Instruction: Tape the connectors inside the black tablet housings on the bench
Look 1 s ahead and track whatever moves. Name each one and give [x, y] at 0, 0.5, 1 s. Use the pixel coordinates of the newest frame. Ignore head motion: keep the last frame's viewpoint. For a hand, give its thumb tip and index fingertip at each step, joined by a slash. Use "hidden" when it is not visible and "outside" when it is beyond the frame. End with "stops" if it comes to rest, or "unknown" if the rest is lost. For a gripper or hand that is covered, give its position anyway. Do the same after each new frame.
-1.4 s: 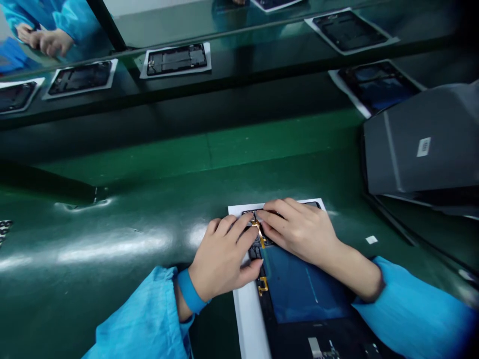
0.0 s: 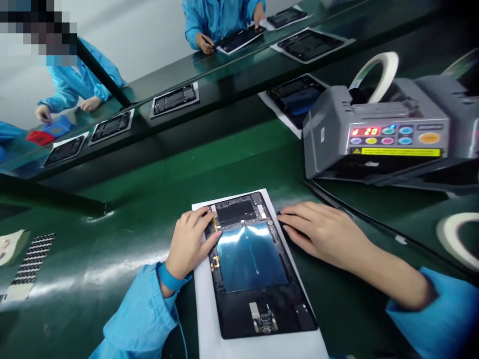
left hand: [217, 231]/[215, 214] [201, 239]/[198, 235] [266, 214]/[264, 209]
right hand: [287, 226]/[280, 222] [288, 240]/[283, 234] [283, 238]/[280, 232]

